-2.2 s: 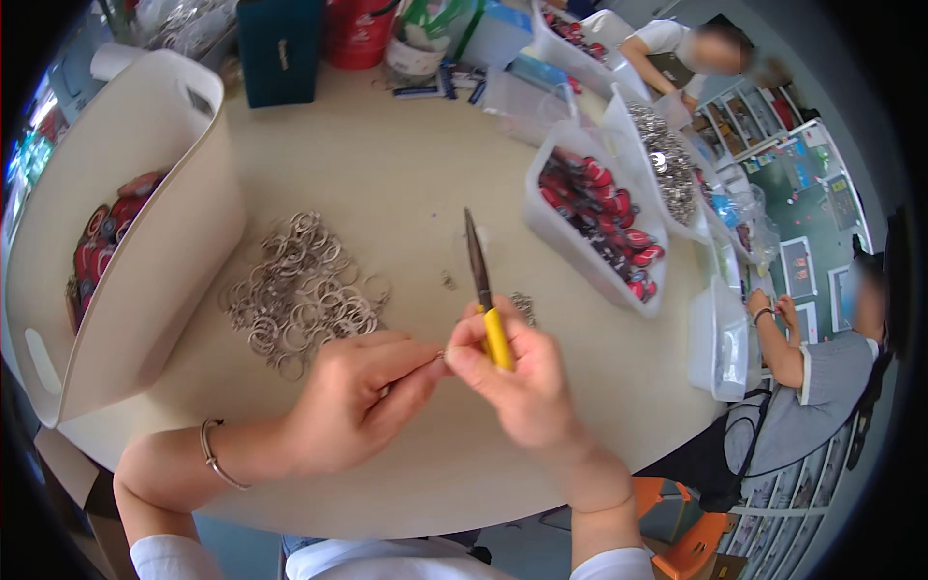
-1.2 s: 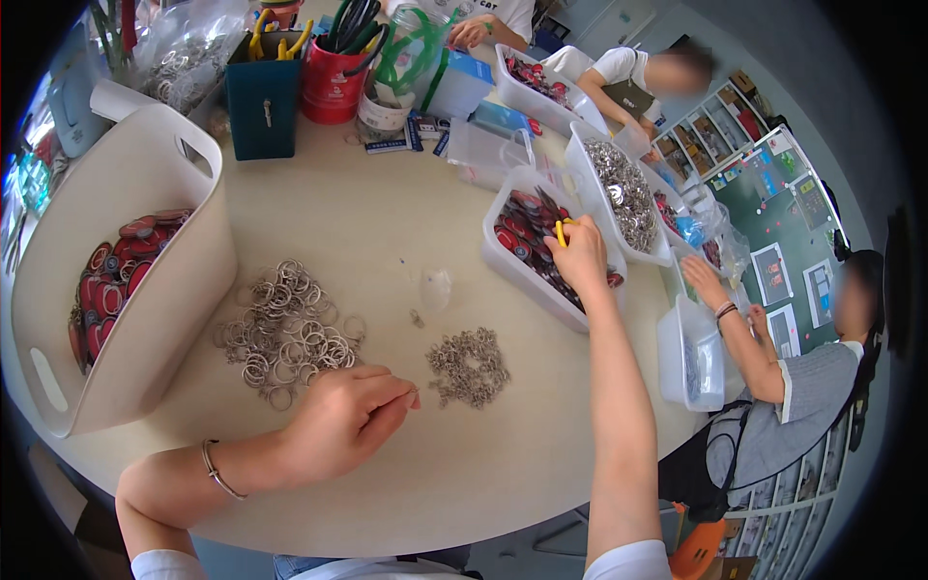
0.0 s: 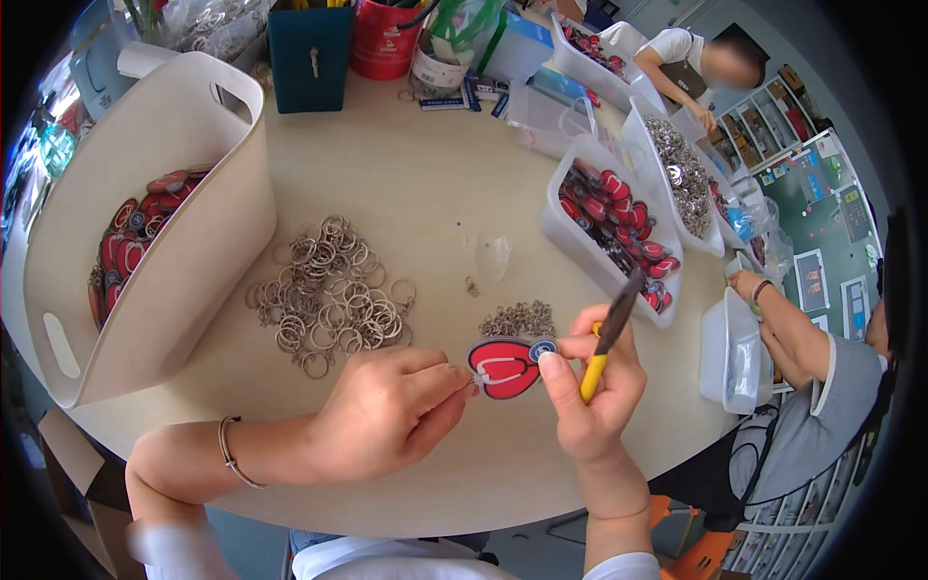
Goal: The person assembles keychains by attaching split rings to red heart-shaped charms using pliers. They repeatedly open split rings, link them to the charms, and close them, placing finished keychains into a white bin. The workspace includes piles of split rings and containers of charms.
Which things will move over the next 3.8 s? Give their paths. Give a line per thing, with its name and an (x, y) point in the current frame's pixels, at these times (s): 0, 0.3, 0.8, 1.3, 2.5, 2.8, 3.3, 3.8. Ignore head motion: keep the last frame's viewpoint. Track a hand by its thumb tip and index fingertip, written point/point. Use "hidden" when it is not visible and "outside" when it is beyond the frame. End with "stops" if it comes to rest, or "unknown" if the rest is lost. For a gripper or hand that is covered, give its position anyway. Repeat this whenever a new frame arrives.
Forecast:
yellow-handled pliers: (606, 339) (578, 317) (550, 387) (551, 396) (538, 425) (542, 421) (534, 421) (532, 425)
red heart charm: (506, 368) (501, 365) (492, 390) (487, 406) (504, 378) stops
metal key ring with chain: (474, 377) (473, 372) (477, 380) (479, 391) stops
left hand: (458, 396)/(463, 388) (440, 387)/(457, 371) (448, 387)/(472, 374) (446, 397)/(471, 382) (445, 400)/(471, 369) (447, 401)/(470, 368) (445, 402)/(471, 368) (440, 403)/(464, 370)
right hand: (543, 354)/(552, 359) (532, 356)/(536, 363) (538, 414)/(574, 397) (551, 417)/(581, 402) (524, 434)/(552, 433) (521, 435)/(554, 434) (517, 436)/(549, 435) (529, 432)/(552, 439)

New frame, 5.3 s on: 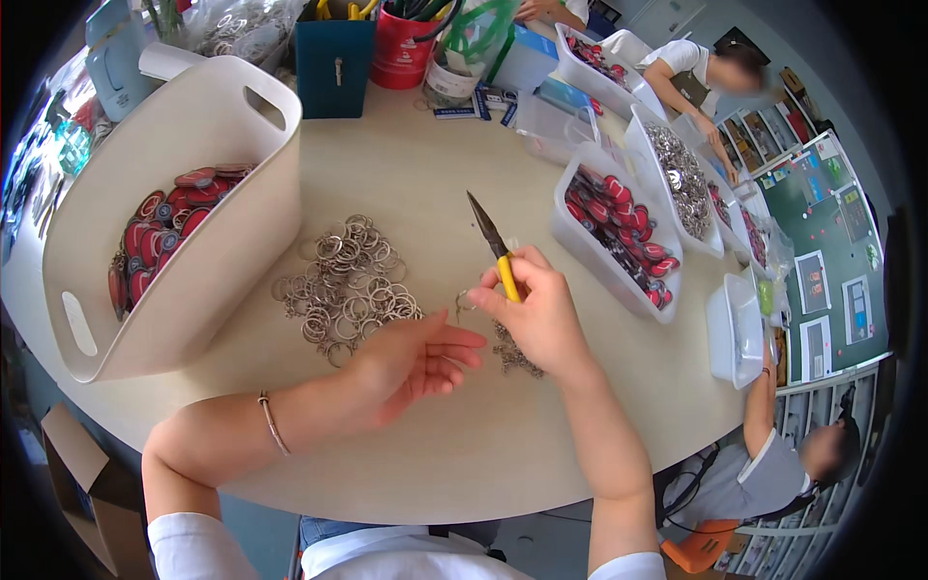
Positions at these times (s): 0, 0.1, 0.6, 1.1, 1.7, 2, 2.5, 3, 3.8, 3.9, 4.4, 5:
yellow-handled pliers: (500, 252) (506, 288) (549, 278) (530, 280) (526, 291) (507, 316) (514, 319) (527, 316) (503, 334) (504, 331) (529, 324) (607, 210)
metal key ring with chain: (464, 302) (467, 336) (468, 358) (453, 361) (453, 364) (472, 367) (476, 359) (479, 350) (480, 380) (480, 378) (490, 362) (479, 364)
left hand: (457, 327)/(482, 349) (457, 323)/(478, 344) (470, 343)/(482, 364) (464, 340)/(475, 359) (467, 341)/(476, 360) (479, 357)/(484, 368) (482, 359)/(487, 366) (481, 356)/(484, 366) (453, 388)/(446, 391) (452, 387)/(447, 389) (472, 378)/(481, 361) (465, 371)/(473, 365)
right hand: (470, 295)/(487, 292) (470, 332)/(489, 323) (528, 312)/(533, 303) (512, 318)/(517, 305) (508, 324)/(516, 321) (488, 354)/(498, 347) (486, 354)/(505, 348) (491, 354)/(501, 348) (483, 379)/(490, 374) (484, 376)/(490, 371) (495, 359)/(505, 352) (602, 224)/(611, 216)

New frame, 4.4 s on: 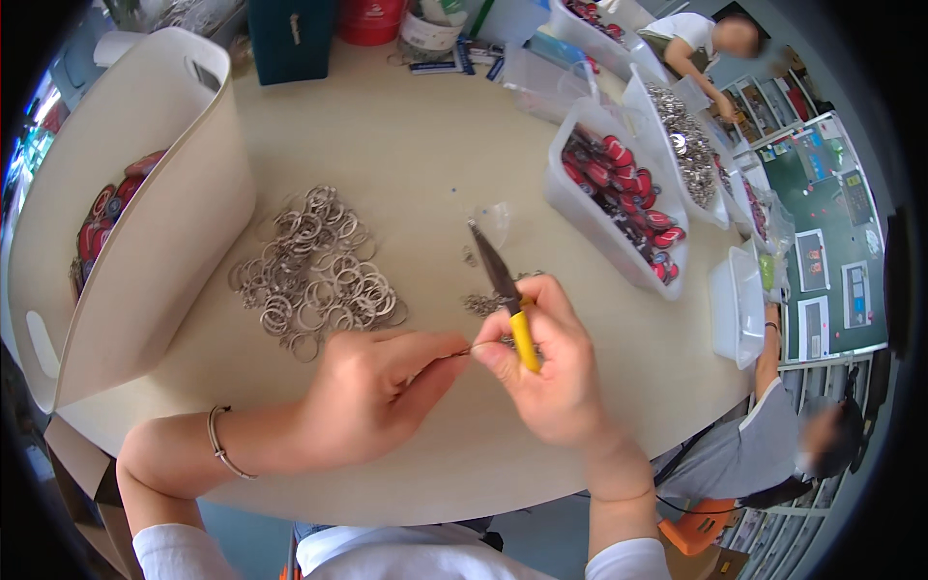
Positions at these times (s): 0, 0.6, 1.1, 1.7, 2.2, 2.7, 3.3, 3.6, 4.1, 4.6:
yellow-handled pliers: (513, 304) (601, 169) (604, 148) (596, 311) (582, 341) (538, 346) (539, 357) (543, 363) (539, 377) (529, 383)
red heart charm: hidden hidden hidden (506, 326) (493, 337) (479, 333) (483, 360) (474, 339) (481, 335) (484, 336)
metal key ring with chain: (468, 351) (456, 353) (463, 354) (460, 350) (461, 356) (450, 332) (461, 345) (458, 336) (464, 354) (466, 360)
left hand: (448, 370)/(457, 351) (440, 361)/(448, 354) (444, 363)/(452, 356) (446, 361)/(451, 346) (444, 367)/(446, 357) (427, 338)/(435, 326) (424, 348)/(444, 336) (450, 354)/(456, 333) (434, 363)/(455, 332) (425, 369)/(458, 331)
right hand: (473, 347)/(486, 338) (595, 184)/(604, 176) (597, 166)/(613, 168) (535, 330)/(544, 359) (502, 348)/(520, 367) (500, 380)/(527, 380) (543, 374)/(575, 368) (550, 381)/(579, 378) (527, 397)/(562, 400) (520, 405)/(554, 407)

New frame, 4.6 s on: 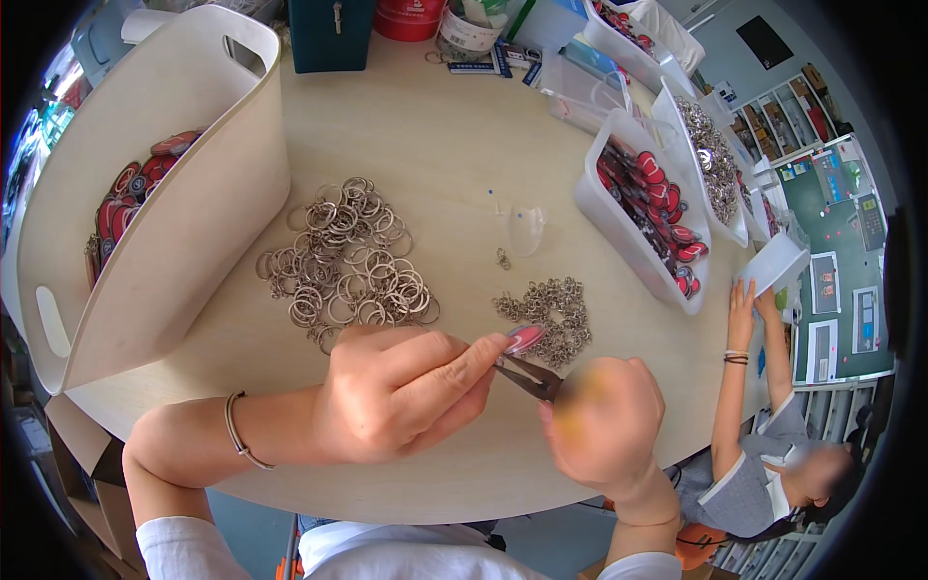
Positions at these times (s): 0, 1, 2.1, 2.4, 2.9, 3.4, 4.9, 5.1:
yellow-handled pliers: (555, 389) (559, 414) (561, 354) (448, 265) (447, 268) (531, 284) (534, 289) (544, 287)
red heart charm: (522, 339) (535, 350) (489, 222) (79, 160) hidden hidden hidden hidden
metal key ring with chain: hidden (426, 310) (426, 310) (443, 318) (468, 330) (490, 339) (472, 354) (487, 344)
left hand: (459, 369)/(499, 334) (465, 374)/(507, 342) (342, 313)/(369, 246) (51, 161)/(54, 124) (402, 312)/(418, 304) (473, 329)/(491, 352) (487, 344)/(488, 355) (488, 351)/(492, 358)
right hand: (544, 410)/(579, 414) (532, 430)/(570, 439) (508, 389)/(549, 387) (440, 318)/(459, 305) (449, 316)/(467, 303) (514, 340)/(523, 329) (500, 335)/(503, 335) (511, 337)/(509, 339)

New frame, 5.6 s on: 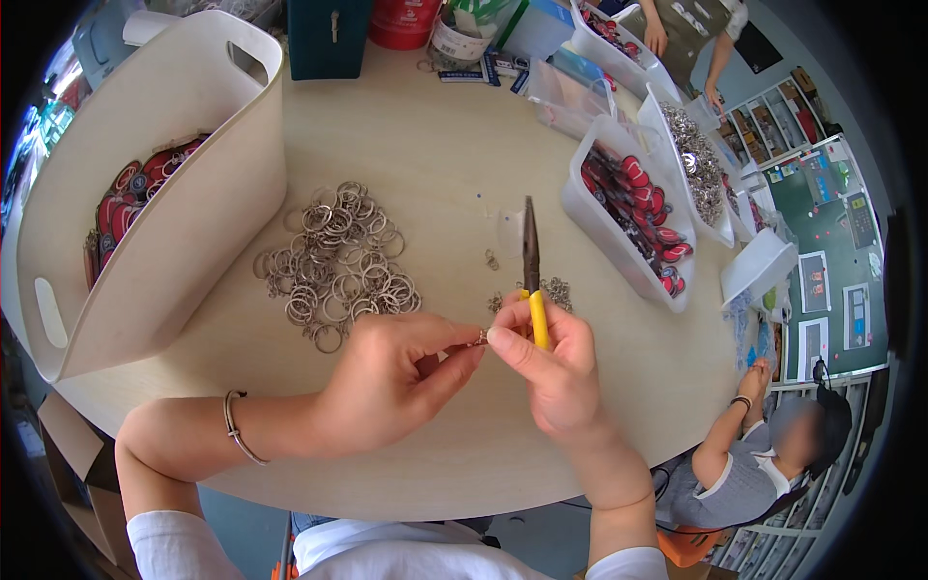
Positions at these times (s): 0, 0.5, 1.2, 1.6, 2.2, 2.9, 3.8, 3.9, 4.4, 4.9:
yellow-handled pliers: (532, 286) (539, 296) (682, 202) (601, 273) (595, 286) (558, 365) (557, 401) (558, 402) (547, 407) (541, 412)
red heart charm: hidden hidden (630, 211) (530, 352) (519, 351) (505, 366) (511, 342) (510, 344) (511, 353) (516, 363)
metal key ring with chain: (480, 338) (480, 340) (478, 342) (487, 350) (486, 354) (488, 355) (487, 363) (488, 364) (486, 376) (491, 386)
left hand: (474, 350)/(477, 345) (464, 353)/(469, 343) (463, 352)/(470, 342) (467, 364)/(472, 353) (459, 369)/(469, 357) (453, 352)/(485, 339) (465, 372)/(492, 331) (459, 372)/(493, 332) (441, 374)/(490, 335) (447, 391)/(493, 349)
right hand: (493, 332)/(495, 334) (501, 322)/(510, 319) (651, 215)/(654, 223) (566, 316)/(568, 326) (552, 322)/(567, 323) (552, 396)/(585, 379) (564, 417)/(585, 412) (564, 420)/(584, 412) (527, 425)/(560, 421) (517, 426)/(549, 417)

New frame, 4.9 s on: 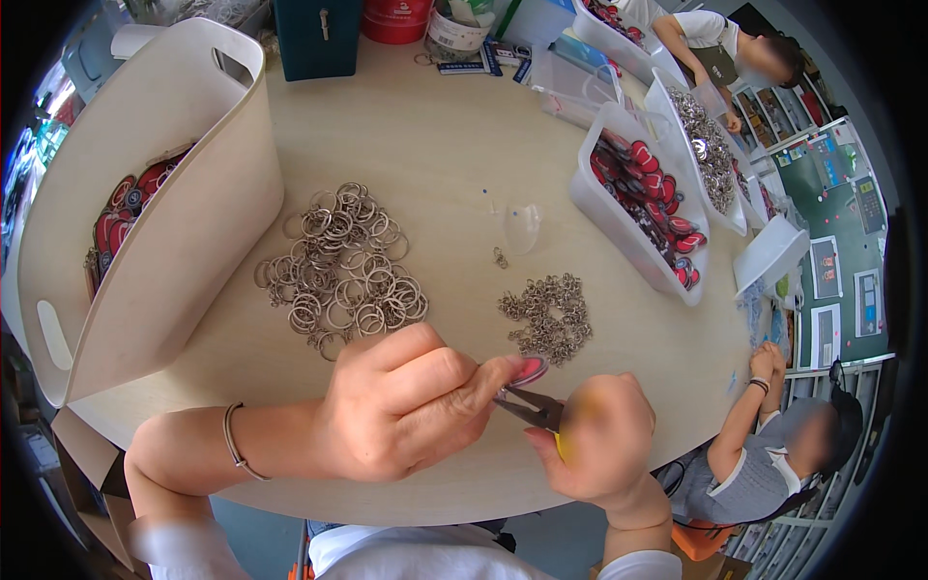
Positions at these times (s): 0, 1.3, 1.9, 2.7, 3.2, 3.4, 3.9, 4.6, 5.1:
yellow-handled pliers: (554, 416) (552, 425) (427, 334) (462, 295) (520, 340) (527, 348) (517, 251) (509, 284) (507, 294)
red heart charm: (526, 370) (524, 376) (86, 137) hidden hidden hidden hidden hidden hidden
metal key ring with chain: hidden hidden (406, 355) (453, 364) (480, 367) (477, 375) (467, 386) stops
left hand: (455, 400)/(501, 357) (454, 410)/(502, 370) (75, 150)/(81, 101) (420, 350)/(419, 329) (470, 350)/(484, 368) (471, 356)/(481, 374) (480, 357)/(487, 374) (479, 347)/(484, 366) (484, 356)/(488, 367)
right hand: (529, 430)/(562, 421) (519, 436)/(546, 424) (433, 381)/(443, 355) (445, 356)/(462, 337) (482, 382)/(506, 371) (491, 384)/(509, 368) (509, 293)/(518, 286) (526, 322)/(538, 312) (501, 354)/(507, 343)

